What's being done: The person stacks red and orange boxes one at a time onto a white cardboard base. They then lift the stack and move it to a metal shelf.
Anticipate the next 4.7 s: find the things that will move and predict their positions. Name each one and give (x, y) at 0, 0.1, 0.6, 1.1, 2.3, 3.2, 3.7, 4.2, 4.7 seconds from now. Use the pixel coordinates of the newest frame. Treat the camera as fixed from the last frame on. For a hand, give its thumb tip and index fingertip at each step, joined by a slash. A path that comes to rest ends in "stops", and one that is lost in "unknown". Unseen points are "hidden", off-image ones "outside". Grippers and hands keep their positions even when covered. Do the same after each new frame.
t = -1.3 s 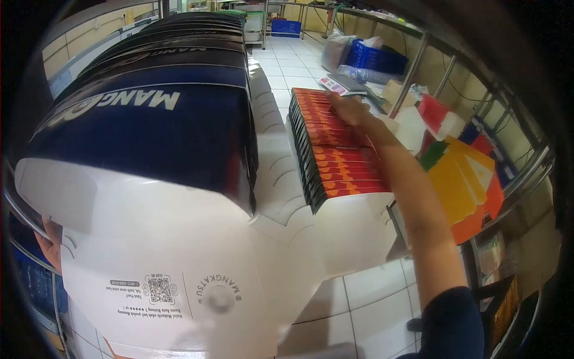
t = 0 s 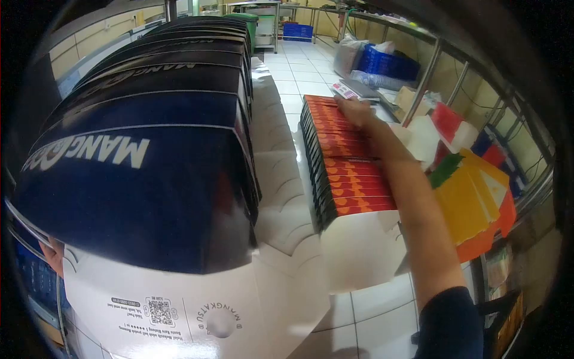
right hand: (332, 99)/(340, 100) (332, 101)/(338, 102) (334, 101)/(342, 103) (372, 117)/(375, 120) (368, 144)/(376, 130) (368, 137)/(378, 115) outside unknown

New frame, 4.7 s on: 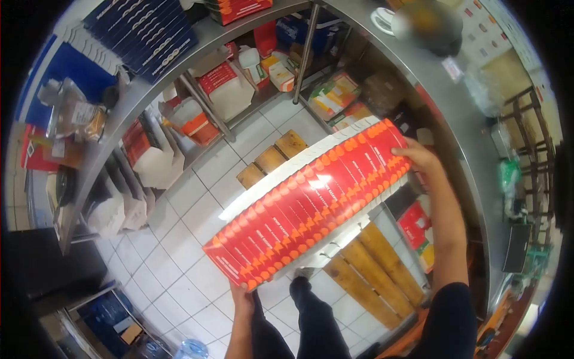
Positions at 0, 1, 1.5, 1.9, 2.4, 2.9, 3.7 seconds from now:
long stack of nested red and orange boxes: (309, 202) (201, 246) (169, 220) (153, 181) (133, 154) (129, 145) (141, 155)
left hand: (242, 283)/(237, 263) (117, 268)/(125, 249) (107, 167)/(116, 161) (109, 135)/(116, 127) (100, 112)/(102, 107) (110, 117)/(112, 120) (158, 170)/(150, 162)
right hand: (392, 149)/(386, 142) (329, 284)/(347, 259) (194, 274)/(202, 269) (164, 211)/(169, 209) (142, 170)/(146, 167) (128, 167)/(134, 160) (216, 316)/(212, 310)

